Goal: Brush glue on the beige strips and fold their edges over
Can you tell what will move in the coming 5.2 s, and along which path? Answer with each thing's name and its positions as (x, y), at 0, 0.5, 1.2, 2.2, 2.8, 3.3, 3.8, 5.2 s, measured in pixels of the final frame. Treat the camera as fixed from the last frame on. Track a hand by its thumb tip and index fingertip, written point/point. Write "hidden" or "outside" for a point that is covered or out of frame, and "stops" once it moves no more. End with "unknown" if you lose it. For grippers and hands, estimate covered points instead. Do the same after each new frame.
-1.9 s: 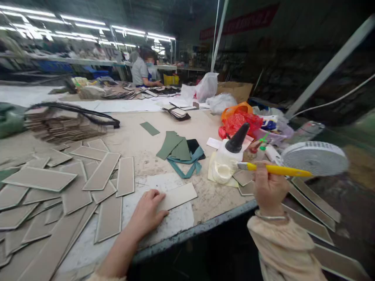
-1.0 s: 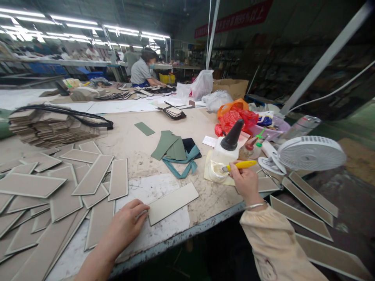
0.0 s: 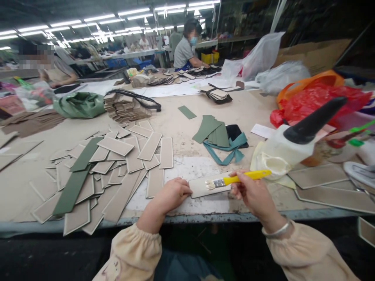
yellow-handled glue brush: (237, 179) (214, 182) (237, 176) (216, 184) (245, 178) (263, 176) (222, 179) hidden
left hand: (190, 193)/(192, 197) (190, 195)/(190, 199) (188, 194)/(190, 199) (188, 194)/(190, 197) (188, 193)/(190, 198) (188, 194)/(190, 197) (189, 194)/(191, 197) (162, 187)/(160, 181)
right hand: (236, 172)/(231, 176) (211, 176)/(209, 181) (231, 171)/(229, 180) (211, 179)/(210, 185) (239, 174)/(237, 184) (256, 173)/(254, 186) (218, 174)/(217, 180) unknown

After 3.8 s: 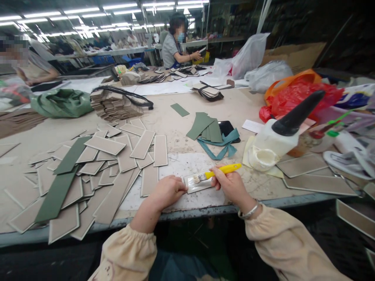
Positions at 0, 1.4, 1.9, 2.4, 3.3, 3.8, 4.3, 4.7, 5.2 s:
yellow-handled glue brush: (217, 173) hidden hidden (258, 163) (254, 168) (242, 167) (237, 168) stops
beige strip: (114, 197) (114, 197) (114, 197) (118, 195) (217, 173) (210, 179) (209, 179) stops
left hand: (184, 190)/(187, 193) (157, 185)/(155, 178) (118, 204)/(112, 193) (104, 207)/(97, 195) (176, 184)/(180, 182) (185, 192)/(189, 193) (185, 192)/(188, 193) stops

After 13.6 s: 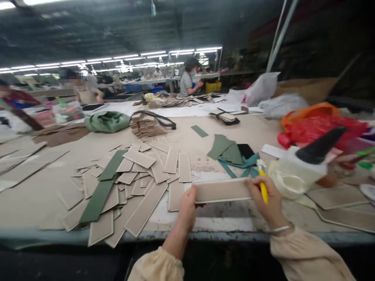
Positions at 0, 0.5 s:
yellow-handled glue brush: (262, 184) (272, 187)
left hand: (197, 184)/(204, 190) (205, 185)/(207, 189)
right hand: (251, 182)/(256, 184) (258, 184)/(263, 188)

